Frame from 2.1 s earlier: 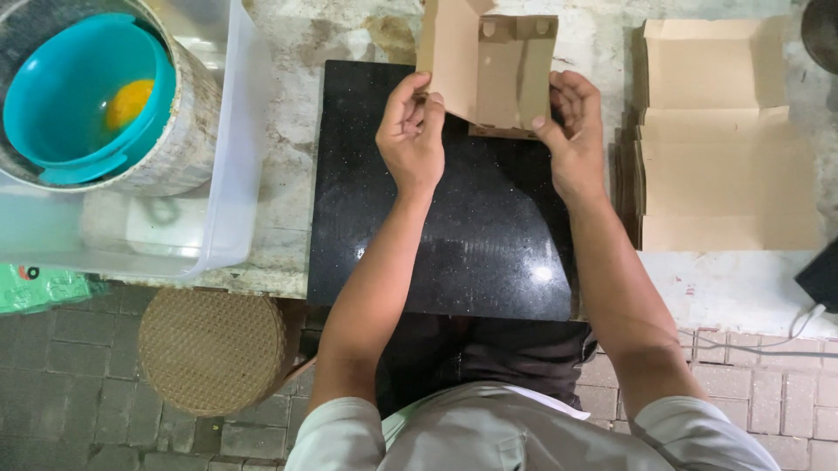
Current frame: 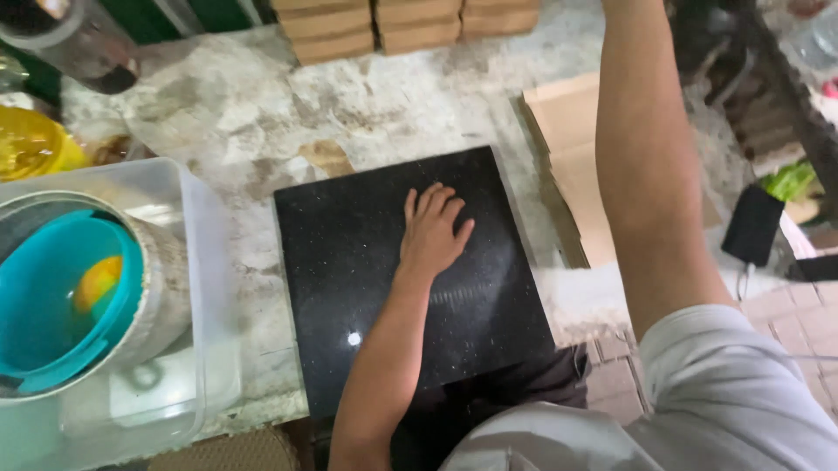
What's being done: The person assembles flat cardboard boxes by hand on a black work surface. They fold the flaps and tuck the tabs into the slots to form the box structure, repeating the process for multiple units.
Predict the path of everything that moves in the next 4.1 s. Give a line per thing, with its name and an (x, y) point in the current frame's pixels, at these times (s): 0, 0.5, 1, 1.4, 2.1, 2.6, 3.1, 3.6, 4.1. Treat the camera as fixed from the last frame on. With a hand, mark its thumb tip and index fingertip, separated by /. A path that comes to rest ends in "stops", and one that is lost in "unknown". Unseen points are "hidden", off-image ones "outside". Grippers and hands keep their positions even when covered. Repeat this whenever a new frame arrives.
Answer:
brown cardboard box: (579, 164) (603, 174) (625, 166) (371, 169) (334, 193) (338, 198) (328, 204) (377, 188) (375, 186)
left hand: (471, 228)/(461, 209) (472, 226)/(468, 211) (505, 256)/(496, 240) (458, 237)/(450, 231) (378, 227)/(381, 233) (395, 227)/(395, 218) (397, 225)/(391, 212) (362, 213)/(334, 209) (350, 222)/(360, 225)

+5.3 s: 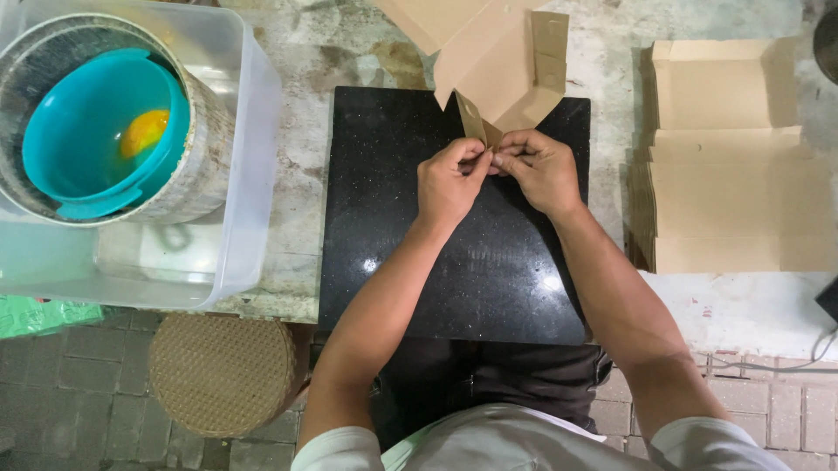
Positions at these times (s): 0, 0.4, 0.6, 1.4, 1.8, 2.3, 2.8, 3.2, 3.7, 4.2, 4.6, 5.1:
brown cardboard box: (498, 63) (520, 77) (555, 85) (480, 95) (450, 111) (438, 115) (438, 129) (433, 126) (525, 113) (520, 106) (535, 103) (569, 123)
left hand: (492, 152)/(488, 149) (482, 152)/(470, 153) (450, 142)/(447, 146) (410, 129)/(411, 108) (484, 131)/(474, 106) (480, 124)/(484, 113) (503, 149)/(504, 147) (484, 142)/(490, 142) (461, 123)/(410, 84) (503, 134)/(502, 127) (501, 134)/(496, 150) (504, 153)/(501, 144)
right hand: (494, 158)/(498, 143) (494, 172)/(479, 142) (535, 150)/(532, 145) (551, 123)/(578, 104) (496, 168)/(524, 102) (497, 134)/(501, 146) (505, 138)/(508, 150) (501, 141)/(499, 132) (557, 119)/(561, 133) (538, 169)/(520, 138) (548, 127)/(570, 111) (518, 144)/(524, 152)

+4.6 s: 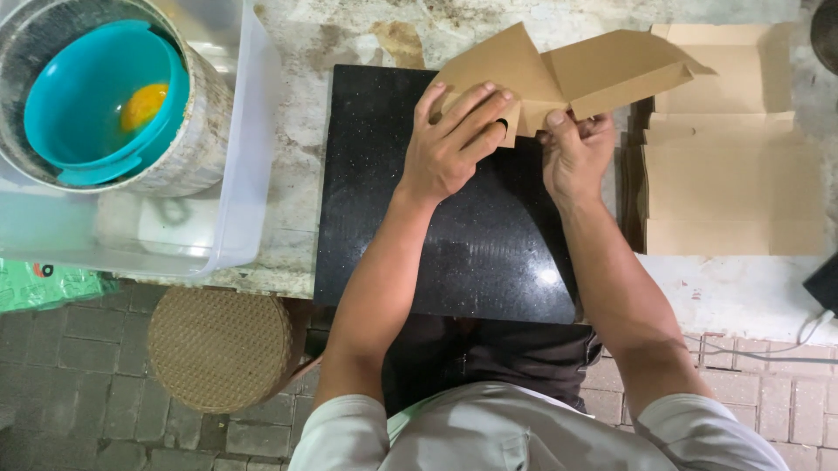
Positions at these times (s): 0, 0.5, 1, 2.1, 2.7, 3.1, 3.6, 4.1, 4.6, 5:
brown cardboard box: (537, 86) (570, 108) (560, 121) (504, 128) (445, 110) (448, 110) (446, 109) (444, 104) (518, 123) (546, 117)
left hand: (502, 116)/(496, 133) (505, 135)/(501, 127) (502, 130)/(501, 124) (461, 106)/(452, 122) (516, 156)/(494, 134) (522, 131)/(514, 127) (518, 135)/(524, 140) (520, 143)/(527, 128) (460, 107)/(469, 92) (504, 143)/(513, 119)
right hand: (550, 112)/(572, 96) (519, 130)/(525, 138) (546, 116)/(556, 113) (557, 106)/(559, 128) (525, 133)/(536, 127) (540, 133)/(536, 127) (518, 139)/(527, 132) (522, 131)/(526, 120) (595, 97)/(604, 76) (516, 162)/(517, 128)

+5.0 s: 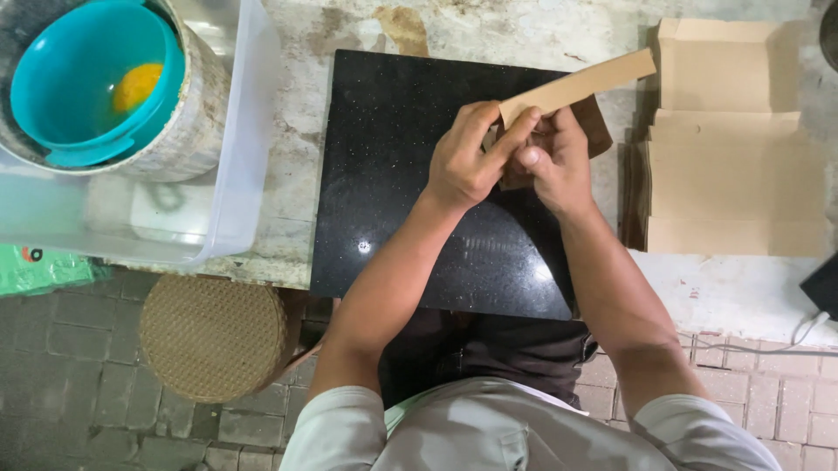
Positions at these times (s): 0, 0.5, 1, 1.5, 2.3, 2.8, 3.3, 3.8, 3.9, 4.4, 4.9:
brown cardboard box: (560, 107) (561, 77) (567, 74) (560, 74) (511, 76) (514, 82) (540, 66) (510, 57) (513, 54) (506, 56) (502, 54)
left hand: (516, 132)/(527, 107) (519, 117)/(527, 108) (525, 120)/(527, 115) (533, 120)/(539, 112) (473, 88)/(455, 61) (454, 87)/(452, 70) (507, 116)/(504, 100) (526, 127)/(505, 106) (526, 124)/(506, 110) (512, 123)/(514, 100) (507, 119)/(506, 94)
right hand: (526, 153)/(527, 119) (553, 122)/(557, 122) (543, 119)/(543, 120) (540, 121)/(547, 106) (569, 93)/(592, 76) (549, 117)/(585, 59) (534, 141)/(555, 82) (534, 135)/(529, 91) (532, 132)/(535, 92) (521, 126)/(531, 97) (515, 128)/(520, 107)

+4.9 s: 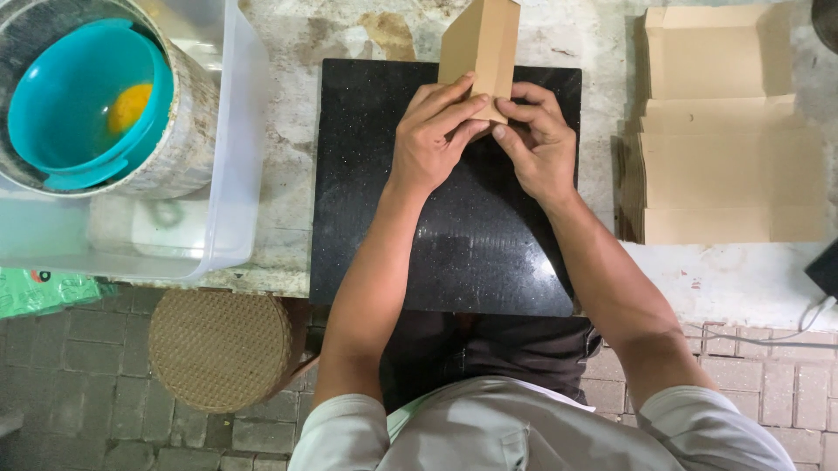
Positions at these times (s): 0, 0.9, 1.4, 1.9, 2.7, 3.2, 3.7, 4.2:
brown cardboard box: (479, 56) (542, 41) (491, 61) (479, 73) (464, 82) hidden hidden hidden
left hand: (489, 120)/(485, 96) (513, 121)/(525, 115) (460, 121)/(509, 80) (510, 126)/(526, 96) (517, 117)/(520, 93) (528, 126)/(515, 80) (521, 130)/(510, 103) (517, 139)/(508, 117)
right hand: (497, 128)/(501, 107) (575, 81)/(635, 16) (547, 103)/(564, 54) (535, 110)/(542, 71) (511, 115)/(519, 94) outside unknown

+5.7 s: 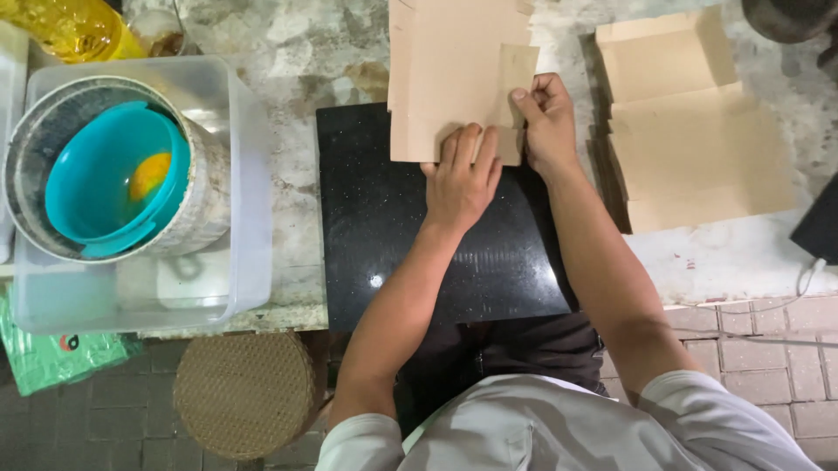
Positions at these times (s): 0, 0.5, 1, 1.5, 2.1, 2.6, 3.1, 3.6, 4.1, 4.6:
brown cardboard box: (458, 65) (417, 93) (403, 95) (394, 97) (404, 112) (453, 94) (471, 88) (491, 78) (496, 82) (515, 83)
left hand: (501, 158)/(496, 142) (462, 155)/(461, 158) (460, 154)/(458, 135) (457, 151)/(460, 131) (461, 144)/(467, 138) (427, 129)/(411, 124) (427, 139)/(427, 155) (457, 147)/(448, 127) (458, 149)/(461, 143) (461, 146)/(460, 149)
right hand: (519, 94)/(531, 98) (491, 119)/(497, 113) (470, 142)/(479, 134) (463, 155)/(463, 142) (473, 145)/(482, 148) (526, 117)/(534, 121) (458, 161)/(466, 137) (470, 142)/(464, 136) (465, 151)/(468, 128) (480, 151)/(463, 137)

